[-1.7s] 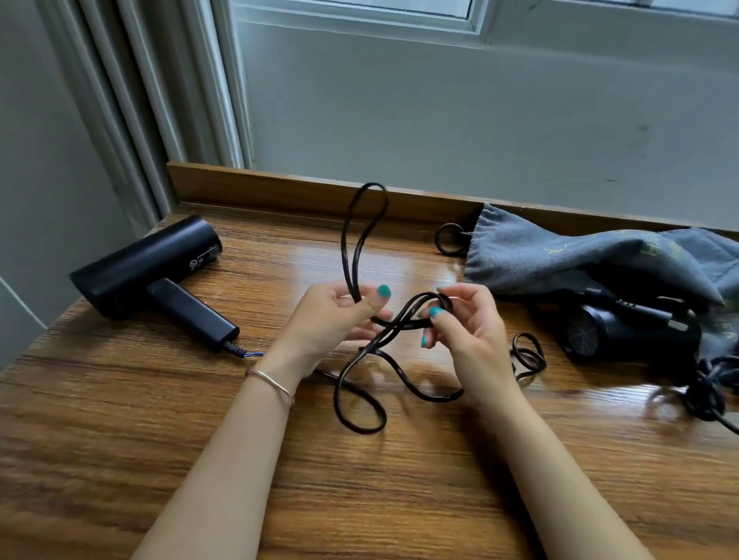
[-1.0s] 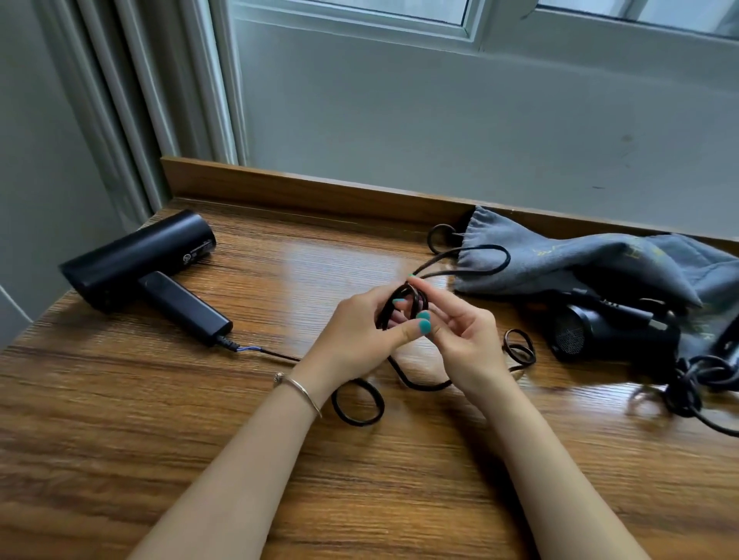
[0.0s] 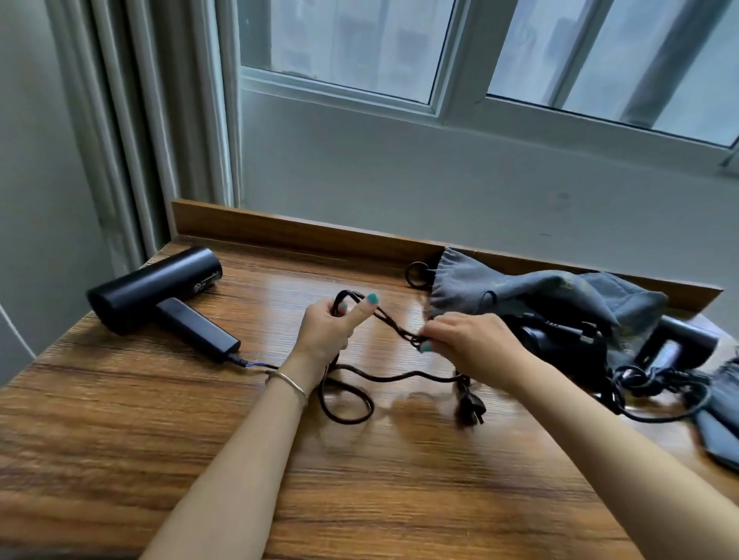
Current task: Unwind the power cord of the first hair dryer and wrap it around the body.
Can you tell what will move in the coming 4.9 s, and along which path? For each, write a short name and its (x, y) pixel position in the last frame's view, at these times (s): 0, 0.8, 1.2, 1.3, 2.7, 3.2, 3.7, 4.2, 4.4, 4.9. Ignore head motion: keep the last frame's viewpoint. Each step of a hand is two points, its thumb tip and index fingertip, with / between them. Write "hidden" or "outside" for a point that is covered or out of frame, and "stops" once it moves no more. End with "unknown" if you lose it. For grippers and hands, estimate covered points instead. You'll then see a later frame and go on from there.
black folding hair dryer: (162, 294) (162, 294) (162, 294) (162, 294) (234, 335) (263, 277) (328, 295) (332, 297) (332, 297) (334, 285)
black power cord: (395, 328) (397, 310) (396, 311) (400, 315) (465, 331) stops
left hand: (371, 295)/(348, 314) (378, 325)/(343, 345) (359, 329)/(360, 319) (361, 322)/(358, 312) (269, 391)/(280, 365) (231, 324)/(193, 263) (320, 307)/(318, 257) (329, 305)/(318, 253) (330, 304)/(317, 252) (343, 285)/(313, 245)
right hand: (421, 344)/(420, 336) (453, 316)/(455, 318) (454, 328)/(454, 326) (461, 336)/(455, 333) (274, 396)/(277, 368) (306, 314)/(297, 345) (371, 312)/(357, 334) (393, 307)/(382, 308) (397, 301)/(387, 313) (390, 286)/(376, 298)

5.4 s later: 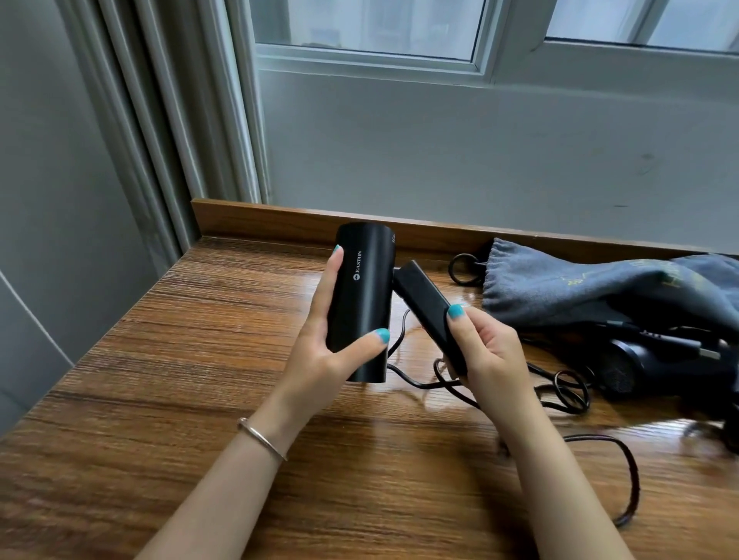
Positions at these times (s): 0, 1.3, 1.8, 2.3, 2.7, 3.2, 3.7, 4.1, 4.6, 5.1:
black folding hair dryer: (372, 300) (371, 296) (345, 285) (317, 280) (377, 305) (411, 316) (414, 328) (388, 306) (335, 273) (322, 276)
black power cord: (554, 395) (554, 395) (554, 395) (476, 428) (449, 392) (541, 459) (538, 428) (477, 395) (497, 395) (459, 432)
left hand: (383, 337)/(346, 245) (388, 328)/(337, 245) (375, 318)/(302, 240) (353, 315)/(268, 250) (396, 352)/(339, 254) (405, 385)/(381, 263) (411, 390)/(392, 265) (370, 367)/(370, 265) (328, 323)/(325, 250) (326, 308)/(325, 258)
right hand: (450, 310)/(452, 347) (416, 317)/(404, 337) (390, 329)/(393, 324) (431, 416)/(423, 418) (441, 368)/(428, 371) (421, 343)/(498, 306) (452, 276)/(474, 273) (444, 260)/(433, 300) (383, 312)/(371, 312) (361, 380)/(362, 395)

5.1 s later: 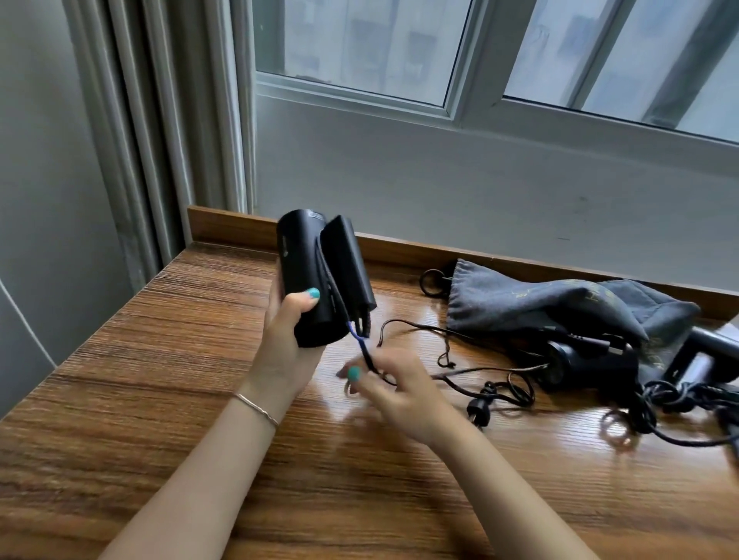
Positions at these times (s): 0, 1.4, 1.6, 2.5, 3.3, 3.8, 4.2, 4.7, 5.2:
black folding hair dryer: (320, 277) (373, 308) (377, 309) (325, 274) (306, 281) (361, 298) (380, 308) (377, 302) (365, 293)
black power cord: (433, 375) (428, 413) (432, 411) (391, 417) (362, 358) (411, 430) stops
left hand: (325, 302)/(320, 264) (371, 356)/(352, 260) (377, 359)/(355, 261) (326, 308)/(319, 256) (332, 304)/(270, 250) (371, 341)/(334, 256) (379, 356)/(355, 261) (380, 346)/(351, 258) (366, 335)/(340, 254)
right hand: (350, 364)/(349, 378) (420, 227)/(428, 227) (425, 238)/(447, 244) (376, 330)/(366, 326) (365, 370)/(364, 371) (408, 257)/(394, 265) (414, 249)/(419, 248) (434, 263)/(430, 254) (416, 278)/(415, 275)

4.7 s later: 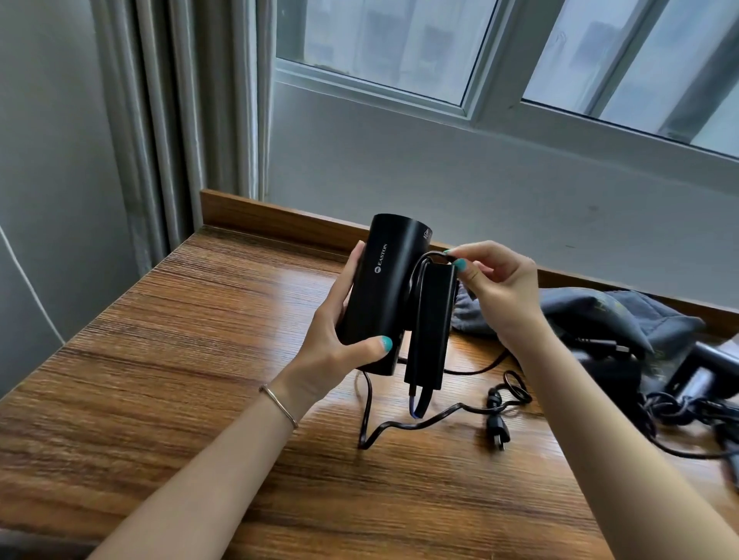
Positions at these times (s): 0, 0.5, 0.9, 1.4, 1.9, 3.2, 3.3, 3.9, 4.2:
black folding hair dryer: (393, 297) (381, 287) (356, 268) (331, 260) (307, 259) (376, 285) (375, 283) (378, 287) (363, 272)
black power cord: (421, 424) (418, 422) (397, 383) (378, 361) (370, 351) (465, 354) (463, 360) (473, 379) (446, 388)
left hand: (395, 340)/(368, 251) (381, 329)/(357, 247) (357, 306)/(345, 244) (335, 292)/(324, 240) (332, 283)/(268, 233) (374, 338)/(354, 235) (374, 337)/(353, 233) (378, 335)/(356, 240) (362, 319)/(340, 235)
right hand: (451, 261)/(448, 253) (431, 276)/(432, 272) (405, 289)/(398, 263) (385, 336)/(368, 316) (368, 354)/(346, 359) (424, 231)/(425, 233) (425, 236)/(429, 236) (429, 260)/(433, 260) (421, 274)/(416, 245)

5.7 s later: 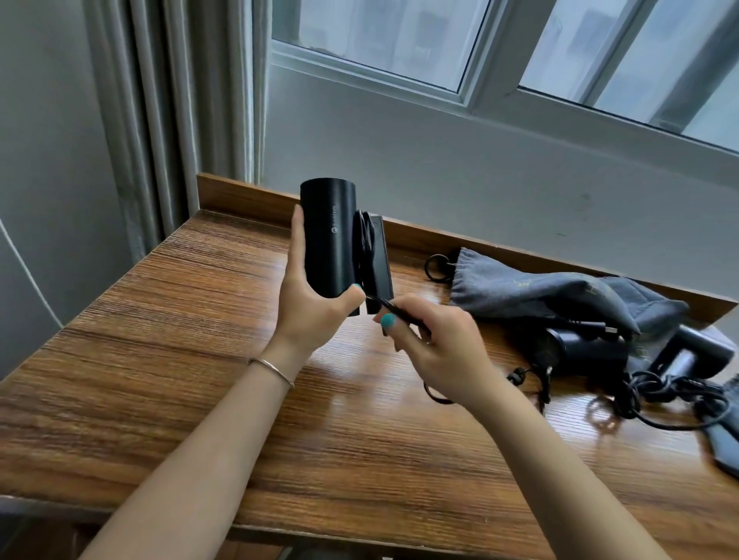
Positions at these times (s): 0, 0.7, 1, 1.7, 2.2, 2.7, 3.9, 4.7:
black folding hair dryer: (337, 242) (384, 268) (387, 269) (382, 266) (385, 273) (381, 273) (346, 240) (332, 248)
black power cord: (398, 312) (434, 243) (428, 248) (423, 253) (428, 261) (414, 271) (360, 237) (365, 315)
left hand: (359, 288)/(302, 206) (383, 321)/(365, 219) (390, 320)/(365, 221) (382, 319)/(362, 215) (383, 323)/(367, 225) (382, 318)/(363, 226) (347, 284)/(325, 220) (353, 285)/(300, 214)
right hand: (386, 316)/(379, 316) (415, 249)/(428, 236) (440, 238)/(436, 226) (430, 234)/(446, 233) (436, 252)/(431, 256) (432, 262)/(411, 263) (385, 306)/(369, 295) (378, 359)/(359, 343)

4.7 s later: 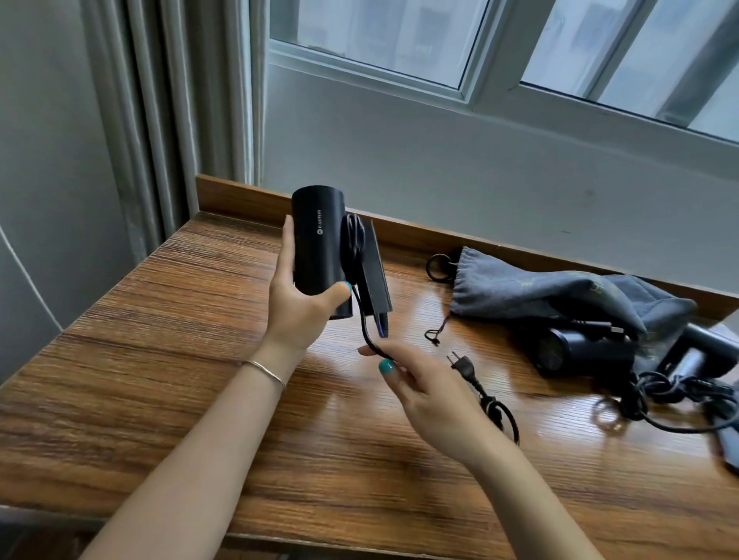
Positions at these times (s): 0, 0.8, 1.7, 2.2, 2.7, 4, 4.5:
black folding hair dryer: (330, 249) (390, 277) (389, 272) (363, 251) (340, 245) (324, 253) (323, 257)
black power cord: (364, 318) (436, 253) (418, 260) (380, 245) (359, 246) (388, 318) (396, 320)
left hand: (352, 288)/(297, 216) (385, 331)/(368, 231) (384, 316)/(365, 226) (361, 297)/(337, 223) (350, 280)/(313, 219) (345, 288)/(286, 225) (342, 291)/(286, 228)
right hand: (377, 362)/(358, 347) (433, 244)/(436, 238) (436, 249)/(425, 237) (381, 320)/(379, 313) (371, 317)/(362, 338) (405, 347)/(402, 349) (430, 341)/(417, 348)

